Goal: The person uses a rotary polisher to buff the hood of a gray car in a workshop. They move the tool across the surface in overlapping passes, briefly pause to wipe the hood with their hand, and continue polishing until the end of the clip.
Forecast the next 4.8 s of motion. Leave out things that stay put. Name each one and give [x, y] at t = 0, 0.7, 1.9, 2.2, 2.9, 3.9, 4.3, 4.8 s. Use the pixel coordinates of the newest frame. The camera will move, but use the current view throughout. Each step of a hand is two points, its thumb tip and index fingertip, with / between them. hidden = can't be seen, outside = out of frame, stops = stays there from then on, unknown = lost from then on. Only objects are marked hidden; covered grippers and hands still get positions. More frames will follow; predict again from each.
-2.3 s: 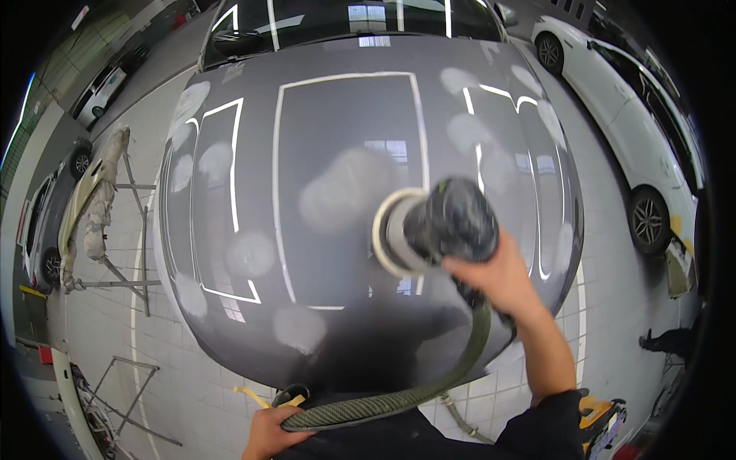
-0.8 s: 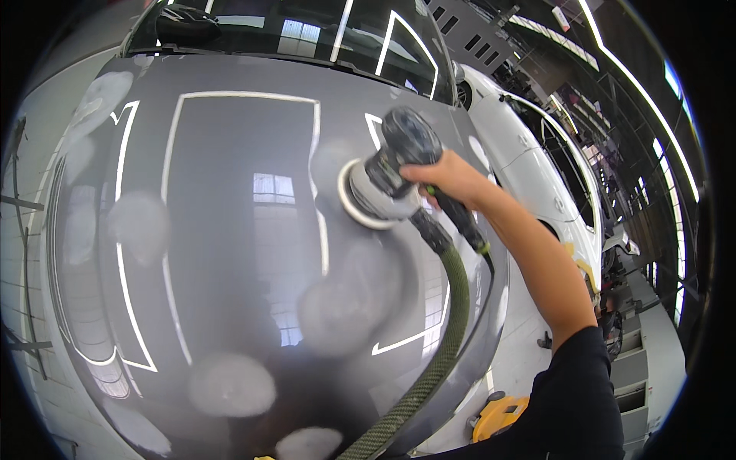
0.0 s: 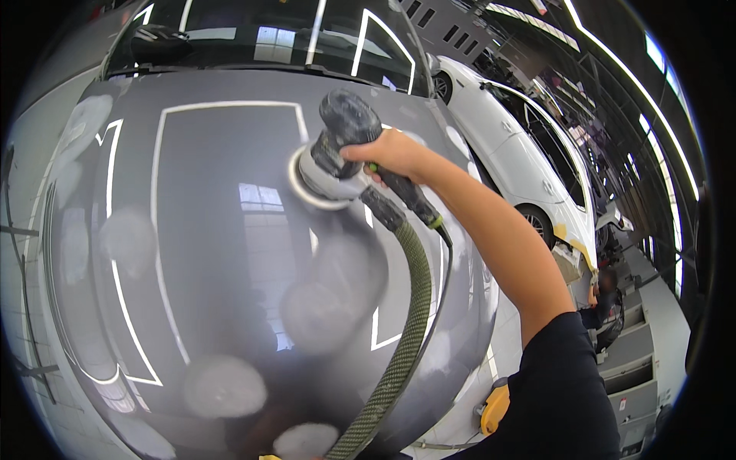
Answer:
black and gray rotary polisher: [338, 152] [386, 117] [361, 99] [362, 96] [346, 90] [428, 126] [403, 114] [404, 111]
green ribbed hose: [412, 339] [409, 324] [417, 290] [393, 282] [383, 285] [446, 292] [416, 285] [427, 287]
left hand: outside outside [370, 459]/[349, 437] [359, 454]/[340, 438] outside/[332, 439] outside/[327, 436] [361, 451]/[343, 424] [367, 449]/[350, 418]
right hand: [348, 164]/[368, 176] [388, 110]/[398, 123] [363, 94]/[374, 108] [356, 92]/[368, 104] [342, 87]/[354, 98] [429, 119]/[437, 131] [402, 101]/[412, 113] [403, 103]/[413, 114]

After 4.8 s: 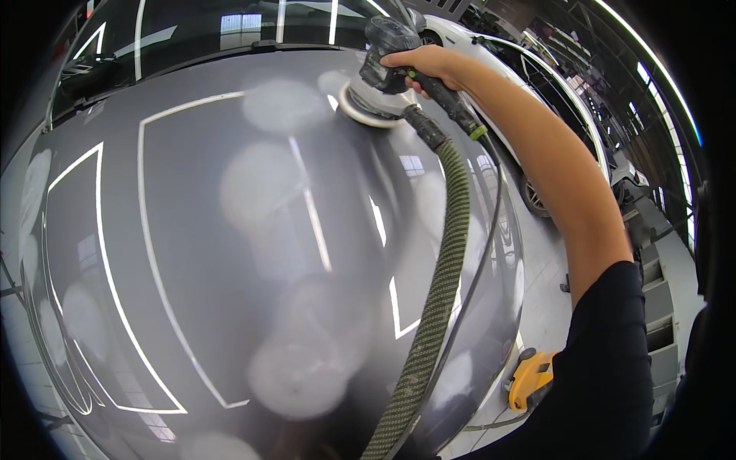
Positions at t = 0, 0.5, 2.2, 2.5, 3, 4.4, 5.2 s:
black and gray rotary polisher: [382, 74] [418, 109] [524, 421] [520, 415] [517, 412] [545, 361] [523, 348]
green ribbed hose: [437, 305] [441, 341] outside outside outside [478, 393] [506, 396]
left hand: outside outside outside outside outside [438, 447]/[425, 441] [510, 446]/[503, 450]
right hand: [377, 62]/[395, 75] [421, 101]/[427, 112] [526, 432]/[529, 417] [521, 426]/[523, 413] [519, 423]/[521, 409] [547, 374]/[552, 355] [532, 353]/[521, 336]

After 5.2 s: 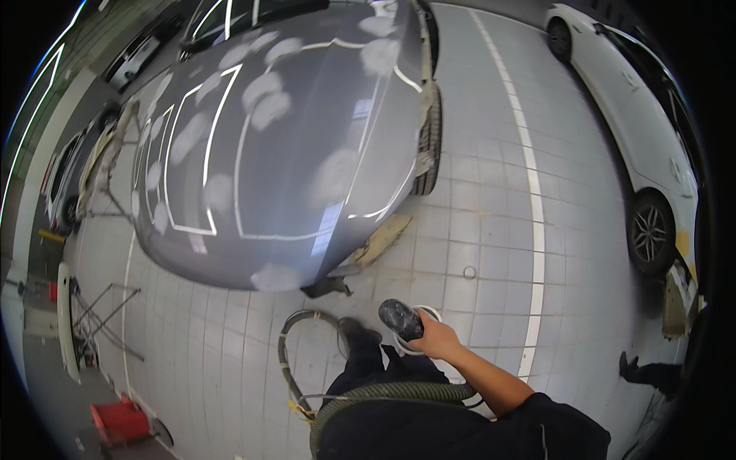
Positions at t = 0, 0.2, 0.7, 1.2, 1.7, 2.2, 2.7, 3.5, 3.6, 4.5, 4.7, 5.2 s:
black and gray rotary polisher: [404, 322] [385, 341] [334, 346] [247, 347] [190, 320] [133, 310] [99, 278] [92, 266] [91, 269] [97, 257] [92, 243] [93, 238]
green ribbed hose: [385, 391] [386, 400] [363, 393] [314, 395] [256, 376] [146, 325] [110, 299] [102, 300] [98, 304] [100, 262] [95, 276] [99, 239]
left hand: [322, 434]/[317, 431] [336, 455]/[331, 452] [315, 459]/[312, 456] [261, 439]/[259, 435] [215, 416]/[214, 413] [126, 336]/[127, 330] [90, 277]/[101, 270] [84, 267]/[93, 260] [83, 270]/[92, 264] [88, 268]/[89, 252] [91, 272]/[93, 255] [97, 241]/[105, 229]
right hand: [413, 342]/[417, 309] [399, 359]/[396, 324] [345, 366]/[343, 331] [260, 369]/[252, 334] [199, 335]/[192, 308] [144, 317]/[131, 299] [106, 297]/[106, 272] [94, 279]/[100, 263] [93, 281]/[99, 266] [100, 274]/[108, 265] [90, 258]/[94, 253] [88, 252]/[96, 243]

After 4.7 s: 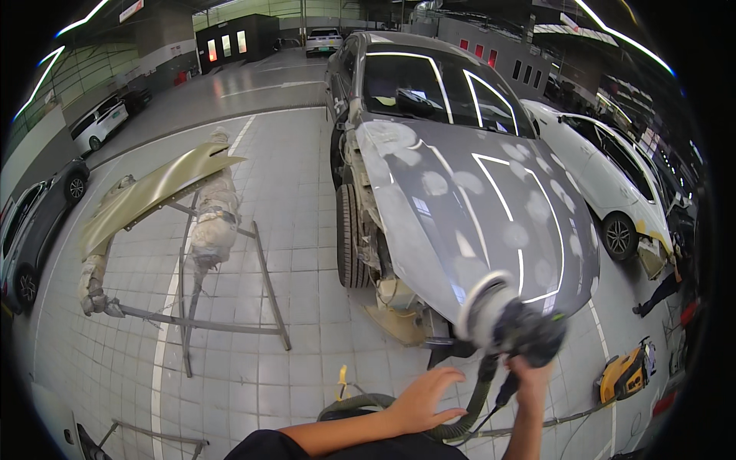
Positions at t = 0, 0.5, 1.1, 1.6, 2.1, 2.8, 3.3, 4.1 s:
black and gray rotary polisher: [515, 325] [492, 326] [327, 216] [273, 186] [241, 149] hidden hidden [408, 328]
green ribbed hose: [460, 423] [373, 362] [303, 246] [249, 198] [293, 174] [292, 254] [295, 323] [503, 359]
padded metal stand with olive fender: [209, 230] [209, 230] [206, 215] [144, 197] stops
left hand: [461, 417]/[463, 376] [339, 373]/[354, 340] [228, 251]/[219, 230] [152, 249]/[143, 237] [230, 147]/[235, 140] [231, 153]/[229, 153] [251, 178]/[252, 180] [383, 356]/[407, 346]
right hand: [512, 362]/[519, 344] [501, 355]/[476, 341] [333, 227]/[330, 229] [273, 193]/[277, 190] [234, 157]/[248, 156] [241, 187]/[257, 190] [249, 212]/[262, 218] [377, 387]/[382, 385]

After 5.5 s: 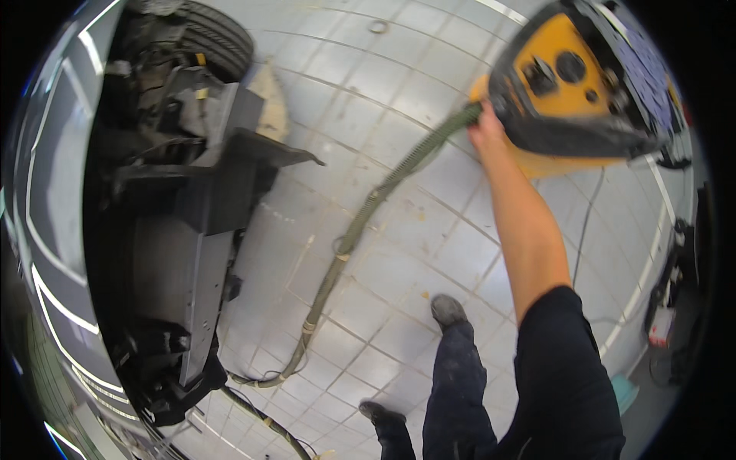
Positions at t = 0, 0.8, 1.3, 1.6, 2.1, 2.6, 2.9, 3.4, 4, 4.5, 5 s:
black and gray rotary polisher: hidden hidden hidden outside hidden [81, 450] [69, 403] [47, 319] [39, 259] [36, 241] [33, 243]
green ribbed hose: [345, 247] [310, 284] [292, 371] outside outside [108, 430] [95, 365] [53, 350] [39, 295] [35, 269] [33, 262]
yellow and black vacuum dust extractor: [569, 92] [545, 195] [424, 368] [391, 378] stops
right hand: [483, 97]/[476, 99] [484, 263]/[480, 265] [380, 364]/[386, 365] outside outside [113, 441]/[115, 435] [99, 372]/[100, 369] [54, 331]/[50, 316] [42, 265]/[43, 258] [40, 245]/[39, 243] [36, 247]/[36, 245]

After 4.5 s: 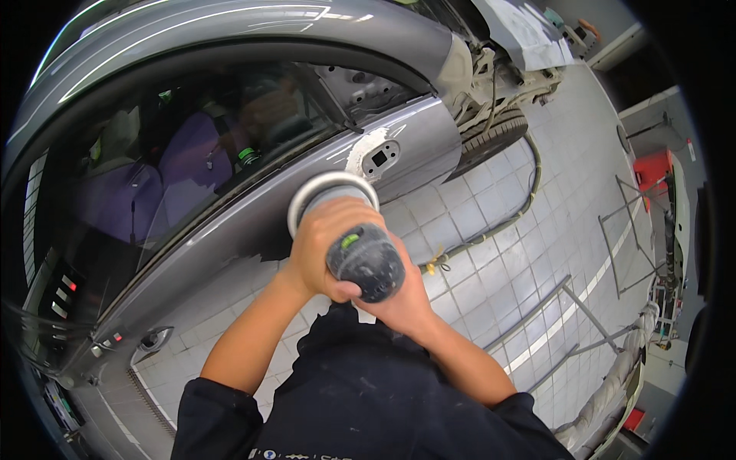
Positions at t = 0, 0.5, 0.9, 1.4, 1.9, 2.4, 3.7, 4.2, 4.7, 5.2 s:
black and gray rotary polisher: [353, 244] [380, 209] [420, 184] [360, 220] [369, 223] [366, 286] [476, 364] [465, 373] [478, 400] [469, 408]
green ribbed hose: [506, 221] [494, 169] [504, 153] [500, 159] [495, 174] [532, 246] [584, 280] [585, 290] [590, 323] [588, 333]
left hand: [365, 300]/[375, 232] [400, 255]/[401, 194] [454, 226]/[444, 171] [398, 216]/[387, 200] [391, 279]/[395, 207] [391, 333]/[397, 278] [513, 383]/[507, 358] [506, 392]/[498, 366] [499, 417]/[504, 390] [494, 424]/[497, 399]
right hand: [351, 299]/[376, 231] [374, 270]/[402, 200] [415, 247]/[439, 183] [372, 281]/[385, 205] [368, 278]/[394, 212] [356, 330]/[390, 271] [475, 388]/[475, 346] [473, 389]/[471, 351] [651, 411]/[656, 386] unknown

